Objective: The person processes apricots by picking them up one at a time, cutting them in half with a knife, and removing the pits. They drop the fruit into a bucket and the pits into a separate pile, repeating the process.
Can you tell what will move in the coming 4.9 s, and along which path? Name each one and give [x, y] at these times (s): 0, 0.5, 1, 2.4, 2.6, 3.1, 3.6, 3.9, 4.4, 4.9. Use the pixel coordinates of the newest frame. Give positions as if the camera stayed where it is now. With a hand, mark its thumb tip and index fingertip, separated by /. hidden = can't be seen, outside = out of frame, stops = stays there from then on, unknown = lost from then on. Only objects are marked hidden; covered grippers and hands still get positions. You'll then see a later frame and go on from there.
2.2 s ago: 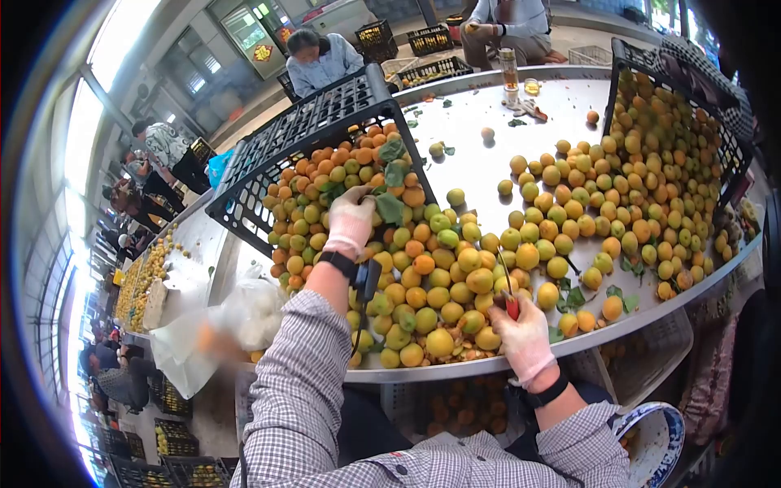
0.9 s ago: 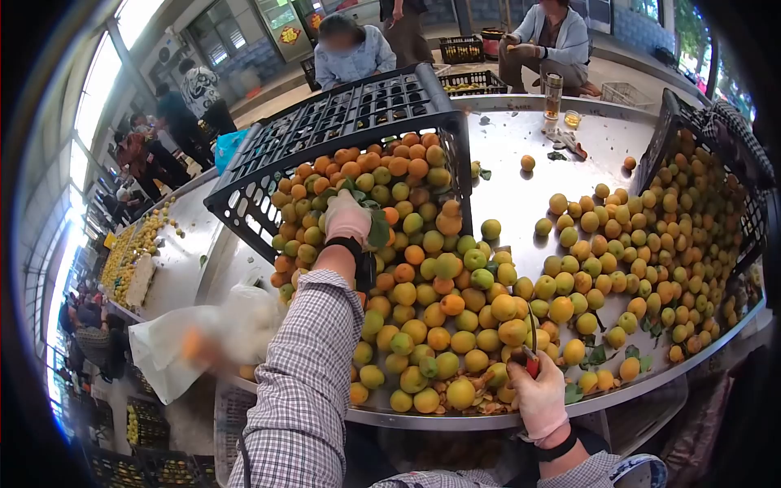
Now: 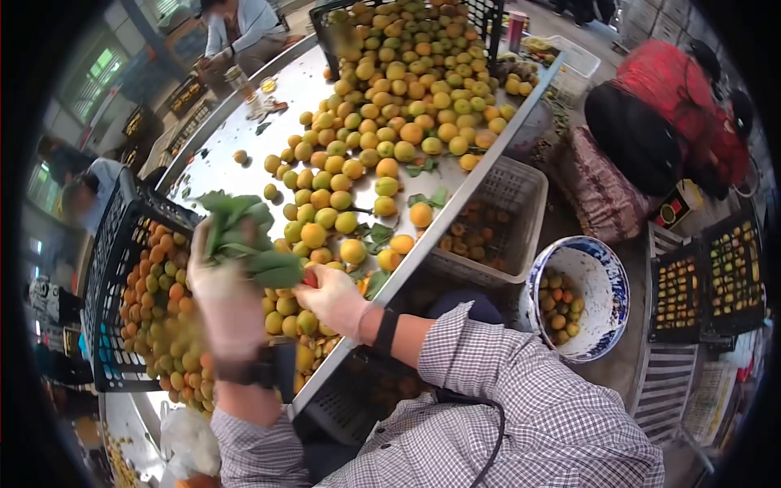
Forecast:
red-handled knife: [305, 277] [329, 254] [327, 238] [289, 287] [290, 284] [289, 285] [281, 293] [288, 282] [291, 269] [323, 228]
large yellow-orange apricot: hidden hidden hidden hidden [204, 255] [213, 290] [269, 316] [275, 307] [273, 298] [298, 249]
small yellow-orange apricot: hidden hidden hidden hidden hidden [198, 286] [248, 312] [249, 295] hidden hidden
left hand: [241, 228]/[239, 207] [535, 270]/[536, 254] [330, 298]/[323, 278] [211, 261]/[186, 248] [214, 262]/[185, 253] [218, 304]/[199, 282] [272, 333]/[262, 308] [278, 326]/[265, 304] [259, 320]/[248, 309] [256, 297]/[247, 282]
right hand: [295, 287]/[300, 282] [315, 272]/[316, 269] [331, 264]/[317, 263] [280, 306]/[285, 303] [281, 303]/[287, 300] [279, 304]/[286, 301] [270, 305]/[276, 310] [275, 302]/[278, 298] [280, 309]/[276, 283] [300, 264]/[306, 236]

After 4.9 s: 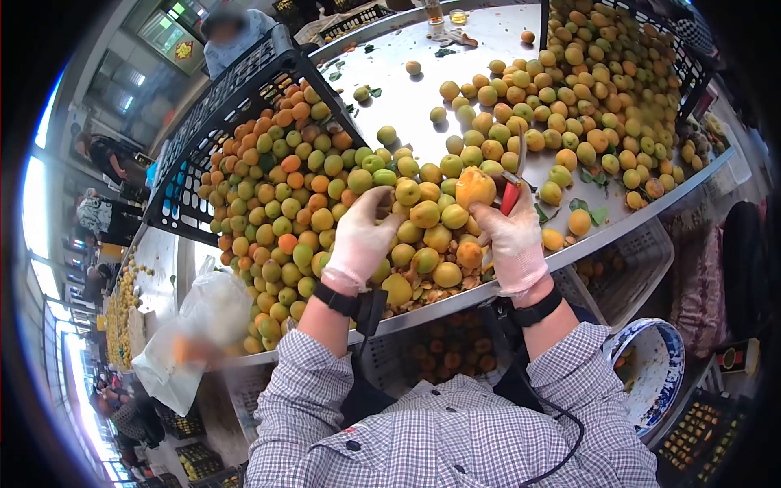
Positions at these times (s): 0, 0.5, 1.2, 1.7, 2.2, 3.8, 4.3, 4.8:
red-handled knife: [512, 184] [528, 180] [548, 184] [538, 189] [501, 195] [489, 207] [522, 197] [491, 192]
large yellow-orange apricot: [475, 189] [489, 183] [509, 186] [498, 195] [464, 207] [465, 201] [485, 204] [458, 201]
left hand: [392, 210]/[388, 189] [410, 206]/[404, 177] [406, 247]/[393, 227] [379, 226]/[386, 219] [330, 144]/[317, 130] [634, 358]/[689, 288] [357, 169]/[342, 156] [313, 149]/[316, 125]
right hand: [473, 206]/[487, 181] [493, 195]/[501, 179] [513, 192]/[518, 178] [506, 207]/[511, 183] [474, 219]/[480, 192] [467, 215]/[486, 198] [491, 211]/[498, 189] [464, 211]/[473, 187]

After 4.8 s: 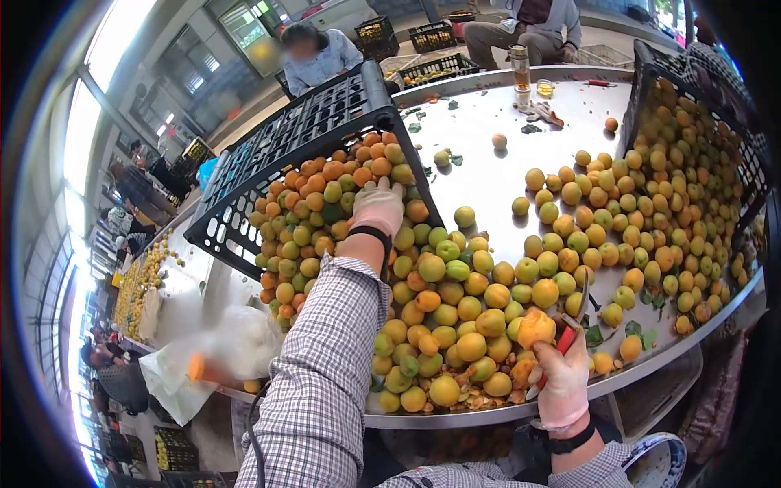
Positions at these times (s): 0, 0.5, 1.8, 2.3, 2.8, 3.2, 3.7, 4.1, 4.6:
red-handled knife: [570, 327] [559, 329] [554, 327] [557, 327] [568, 338] [584, 339] [601, 340] [577, 321] [584, 348]
large yellow-orange apricot: [536, 329] [525, 333] [519, 335] [521, 334] [535, 338] [561, 339] [590, 339] [562, 316] [545, 353]
handful of green and orange apricots: hidden hidden hidden [389, 208] [398, 223] [654, 372] outside hidden hidden
left hand: [386, 215]/[393, 188] [383, 205]/[386, 183] [404, 194]/[383, 185] [405, 199]/[388, 196] [371, 198]/[404, 202] [701, 408]/[693, 389] [624, 434]/[633, 375] [453, 369]/[445, 326] [336, 335]/[333, 315]
right hand: [540, 344]/[552, 315] [532, 347]/[542, 322] [524, 348]/[535, 325] [526, 347]/[536, 328] [537, 352]/[545, 331] [578, 347]/[574, 325] [604, 349]/[600, 340] [572, 318]/[571, 315] [555, 361]/[559, 337]

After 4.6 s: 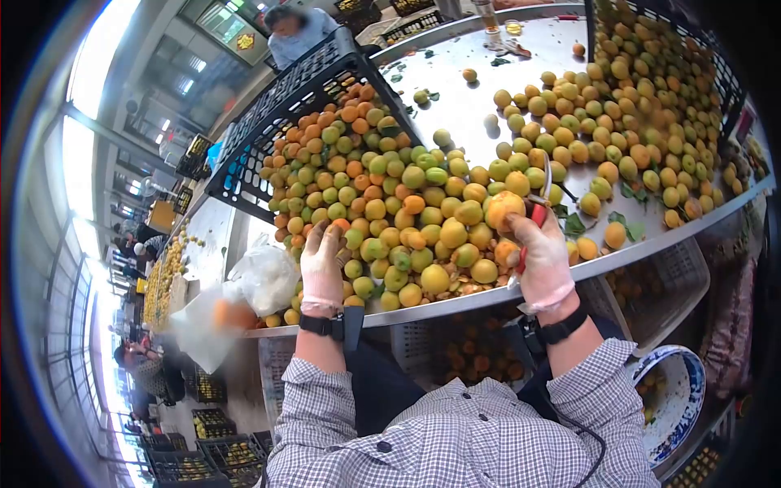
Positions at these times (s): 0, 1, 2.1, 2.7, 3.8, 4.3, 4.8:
red-handled knife: [541, 205] [503, 199] [499, 199] [499, 199] [496, 203] [502, 201] [509, 211]
large yellow-orange apricot: [504, 212] [472, 211] [470, 210] [470, 212] [468, 216] [472, 214] [482, 209]
yellow-green apricot: hidden hidden hidden hidden [336, 138] [345, 145] [522, 140]
left hand: [331, 227]/[330, 219] [381, 162]/[387, 158] [380, 164]/[373, 157] [347, 139]/[338, 131] [354, 161]/[352, 146] [350, 148]/[338, 136] [513, 153]/[529, 134]
right hand: [513, 215]/[517, 199] [478, 218]/[486, 203] [475, 217]/[483, 202] [476, 219]/[484, 205] [474, 224]/[483, 209] [478, 222]/[487, 207] [483, 215]/[496, 206]

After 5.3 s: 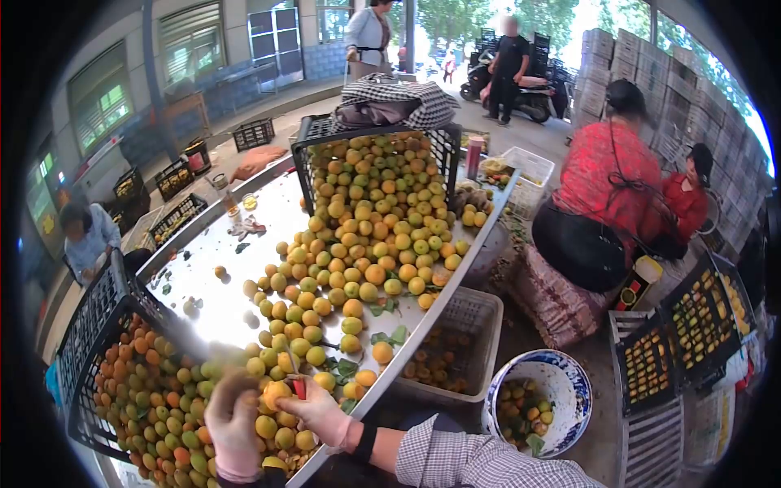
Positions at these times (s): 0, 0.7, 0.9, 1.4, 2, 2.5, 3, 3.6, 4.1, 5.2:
red-handled knife: [298, 383] [272, 391] [270, 392] [271, 387] [272, 392] [271, 389] [277, 389] [290, 390] [278, 387] [277, 387]
large yellow-orange apricot: [276, 394] [259, 409] [258, 409] [260, 406] [260, 411] [260, 409] [262, 406] [270, 401] [263, 404] [264, 407]
left hand: [252, 396]/[244, 375] [144, 381]/[139, 377] [149, 367]/[141, 353] [153, 363]/[147, 342] [150, 370]/[141, 359] [152, 376]/[149, 359] [144, 369]/[149, 366] [388, 458]/[369, 394] [172, 381]/[165, 376] [167, 363]/[165, 358]
right hand: [278, 399]/[282, 384] [263, 414]/[265, 398] [262, 415]/[265, 399] [264, 411]/[266, 394] [264, 414]/[267, 399] [264, 414]/[267, 397] [267, 409]/[268, 396] [278, 401]/[284, 388] [269, 409]/[269, 390] [268, 411]/[271, 393]

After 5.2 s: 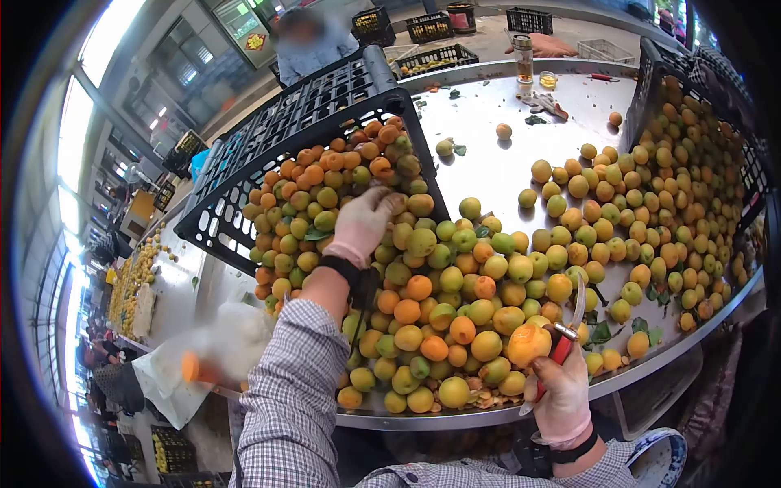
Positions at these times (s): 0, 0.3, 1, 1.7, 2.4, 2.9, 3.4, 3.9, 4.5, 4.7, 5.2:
red-handled knife: [566, 335] [563, 330] [565, 327] [584, 335] [603, 343] [579, 321] [579, 324] [576, 325] [585, 326] [587, 334] [612, 355]
large yellow-orange apricot: [528, 345] [526, 340] [528, 337] [547, 341] [567, 345] [544, 328] [544, 330] [541, 333] [549, 331] [559, 331] [586, 352]
ripe orange apricot: hidden hidden [382, 168] [690, 426] hidden hidden hidden hidden hidden hidden hidden
small orange apricot: hidden hidden hidden hidden hidden [386, 172] [378, 183] [400, 183] [406, 181] [478, 232] hidden
left hand: [399, 202]/[395, 193] [383, 184]/[383, 154] [383, 170]/[373, 162] [668, 449]/[698, 393] [406, 232]/[395, 215] [392, 181]/[375, 158] [380, 193]/[372, 172] [398, 186]/[384, 169] [402, 186]/[396, 172] [452, 235]/[452, 205] [631, 469]/[662, 413]
right hand: [537, 359]/[544, 331] [534, 355]/[542, 325] [535, 352]/[543, 324] [517, 343]/[525, 329] [577, 361]/[579, 334] [554, 344]/[557, 319] [551, 349]/[556, 322] [547, 351]/[554, 324] [558, 348]/[561, 321] [561, 343]/[562, 322] [597, 372]/[587, 344]

